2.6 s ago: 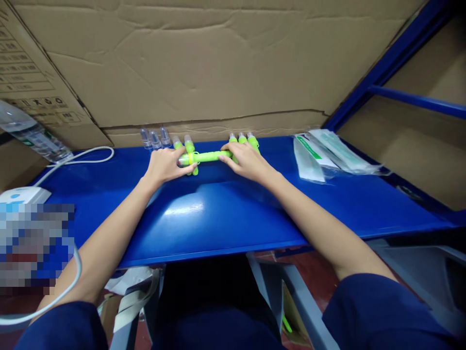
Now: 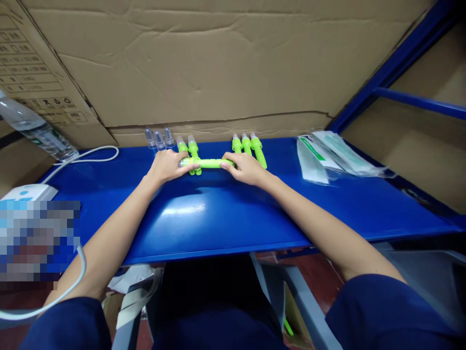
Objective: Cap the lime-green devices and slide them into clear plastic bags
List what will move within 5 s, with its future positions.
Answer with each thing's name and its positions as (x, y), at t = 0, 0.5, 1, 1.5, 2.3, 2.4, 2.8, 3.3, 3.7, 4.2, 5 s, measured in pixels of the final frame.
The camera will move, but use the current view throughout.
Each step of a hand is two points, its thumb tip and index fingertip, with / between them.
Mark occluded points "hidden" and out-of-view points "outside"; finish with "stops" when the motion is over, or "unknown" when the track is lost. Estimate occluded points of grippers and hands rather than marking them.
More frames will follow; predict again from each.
clear plastic cap: (185, 163) (187, 160) (184, 161) (187, 164) (187, 162) (189, 165) (191, 167) (192, 167) (194, 165) (191, 166) (196, 163)
left hand: (198, 165)/(184, 159) (201, 164)/(187, 156) (198, 167)/(187, 158) (199, 170)/(188, 162) (193, 168)/(188, 159) (194, 170)/(190, 161) (196, 172)/(193, 164) (197, 172)/(192, 163) (196, 170)/(192, 160) (196, 171)/(191, 161) (209, 170)/(206, 155)
right hand: (221, 163)/(223, 166) (220, 153)/(224, 156) (221, 161)/(220, 156) (222, 155)/(224, 162) (215, 162)/(217, 154) (214, 163)/(219, 159) (212, 169)/(227, 164) (211, 169)/(226, 169) (213, 168)/(224, 165) (213, 167)/(217, 163) (220, 161)/(227, 167)

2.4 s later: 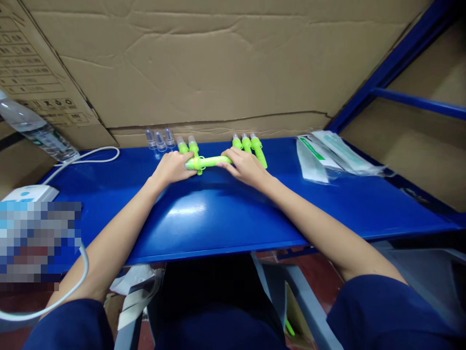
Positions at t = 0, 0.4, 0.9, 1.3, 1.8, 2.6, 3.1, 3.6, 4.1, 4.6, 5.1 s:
lime-green device: (210, 161) (214, 165) (214, 165) (215, 163) (213, 164) (218, 161) (218, 156) (221, 151) (224, 145) (223, 150) (213, 161)
clear plastic cap: (189, 165) (191, 168) (192, 167) (194, 165) (192, 166) (197, 164) (194, 157) (197, 154) (197, 147) (205, 148) (207, 145)
left hand: (195, 170)/(190, 161) (197, 172)/(194, 164) (198, 172)/(193, 163) (197, 170)/(192, 160) (197, 171)/(191, 162) (210, 170)/(206, 155) (206, 166)/(199, 147) (197, 159)/(192, 148) (188, 155)/(186, 145) (191, 163)/(188, 152) (194, 166)/(193, 154)
right hand: (215, 163)/(220, 159) (213, 169)/(227, 164) (212, 169)/(227, 169) (214, 168)/(224, 165) (214, 167)/(218, 163) (220, 161)/(227, 167) (223, 157)/(228, 160) unknown

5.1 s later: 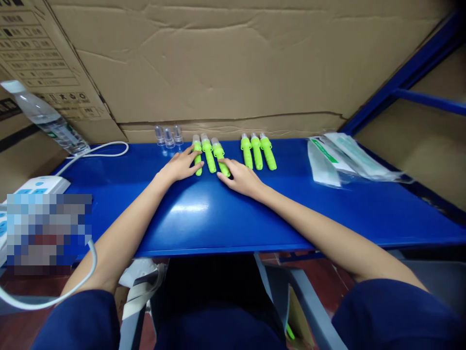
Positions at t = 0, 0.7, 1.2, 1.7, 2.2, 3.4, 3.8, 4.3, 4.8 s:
lime-green device: (247, 153) (247, 153) (247, 153) (247, 150) (247, 155) (241, 167) (242, 170) (243, 172) (239, 160)
clear plastic cap: (169, 139) (169, 139) (172, 137) (168, 140) hidden (182, 150) (181, 150) (182, 150) (184, 139)
left hand: (202, 164)/(201, 152) (196, 154)/(194, 143) (176, 144)/(166, 124) (171, 147)/(168, 131) (175, 145)/(173, 138) (184, 157)/(183, 141) (184, 157)/(183, 140) (184, 157)/(183, 141) (195, 144)/(182, 131)
right hand: (220, 173)/(219, 159) (219, 173)/(217, 159) (224, 167)/(224, 155) (246, 149)/(243, 142) (254, 143)/(251, 148) (235, 166)/(238, 152) (236, 171)/(232, 150) (235, 173)/(231, 154) (236, 164)/(231, 142)

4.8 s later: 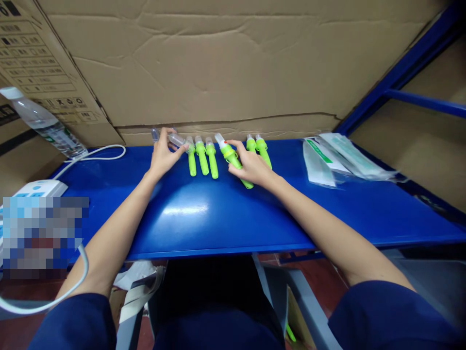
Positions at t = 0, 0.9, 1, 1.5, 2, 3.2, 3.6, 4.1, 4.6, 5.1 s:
lime-green device: (234, 161) (221, 158) (220, 159) (222, 163) (216, 154) (213, 157) (216, 160) (215, 157) (240, 132) (233, 148)
clear plastic cap: (178, 142) (197, 159) (199, 163) (207, 164) (191, 155) (190, 160) (193, 161) (190, 158) (211, 132) (221, 143)
left hand: (190, 146)/(178, 134) (209, 165)/(200, 154) (210, 167)/(206, 154) (219, 173)/(212, 157) (201, 153)/(194, 156) (202, 165)/(186, 162) (203, 163)/(188, 163) (202, 157)/(190, 156) (192, 143)/(183, 127) (186, 144)/(182, 135)
right hand: (231, 166)/(226, 144) (226, 163)/(220, 141) (227, 162)/(221, 141) (228, 158)/(221, 147) (227, 158)/(227, 142) (226, 154)/(227, 155) (228, 156)/(233, 163) (226, 149)/(231, 163) (256, 124)/(254, 136) (235, 152)/(234, 141)

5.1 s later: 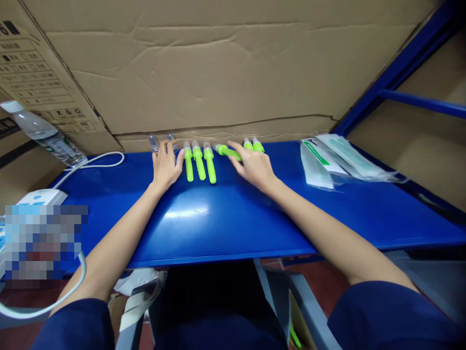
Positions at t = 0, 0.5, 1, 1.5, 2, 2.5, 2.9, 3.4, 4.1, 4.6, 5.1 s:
lime-green device: (230, 153) (220, 161) stops
lime-green device: (248, 145) (248, 145) (248, 145) (252, 153) (247, 158) (243, 157) (231, 138) (213, 148) (214, 157) stops
clear plastic cap: (172, 140) (172, 140) (172, 140) (168, 142) (171, 158) (171, 154) (170, 145) (173, 145) (178, 153) (187, 157) (186, 158)
left hand: (183, 151)/(179, 141) (176, 151)/(175, 147) (178, 144)/(175, 140) (175, 150)/(174, 145) (171, 165)/(175, 154) (167, 157)/(167, 147) (174, 152)/(168, 153) (178, 150)/(170, 145) (180, 157)/(179, 148) (188, 163)/(187, 152) (189, 164)/(186, 150)
right hand: (232, 157)/(231, 146) (215, 181)/(217, 164) (227, 162)/(230, 156) (245, 151)/(246, 149) (243, 162)/(251, 152) (241, 161)/(244, 145) (231, 155)/(240, 129) (230, 159)/(228, 139) (231, 158)/(225, 141) (228, 158)/(225, 145) (230, 154)/(226, 143)

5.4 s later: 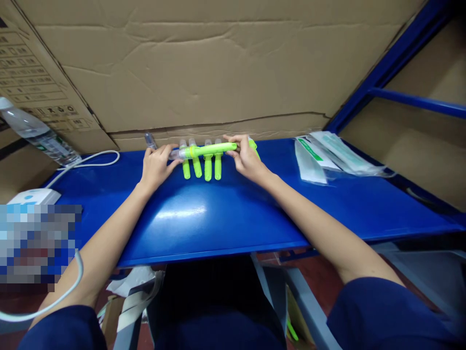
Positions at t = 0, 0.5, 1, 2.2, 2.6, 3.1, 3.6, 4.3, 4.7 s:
lime-green device: (210, 149) (210, 152) (209, 150) (216, 148) (213, 155) (213, 160) stops
clear plastic cap: (179, 154) (182, 155) (181, 156) (188, 159) (189, 159) (191, 161) stops
left hand: (181, 159)/(177, 148) (185, 160)/(181, 150) (185, 161)/(179, 153) (192, 164)/(185, 155) (188, 163)/(187, 153) (192, 167)/(191, 154) (194, 168)/(189, 159) stops
right hand: (229, 152)/(223, 138) (232, 141)/(234, 158) (228, 150)/(225, 144) (230, 142)/(231, 141) (225, 157)/(225, 152) (225, 156)/(233, 168) (222, 156)/(225, 150) (218, 161)/(224, 161) (216, 158)/(225, 164)

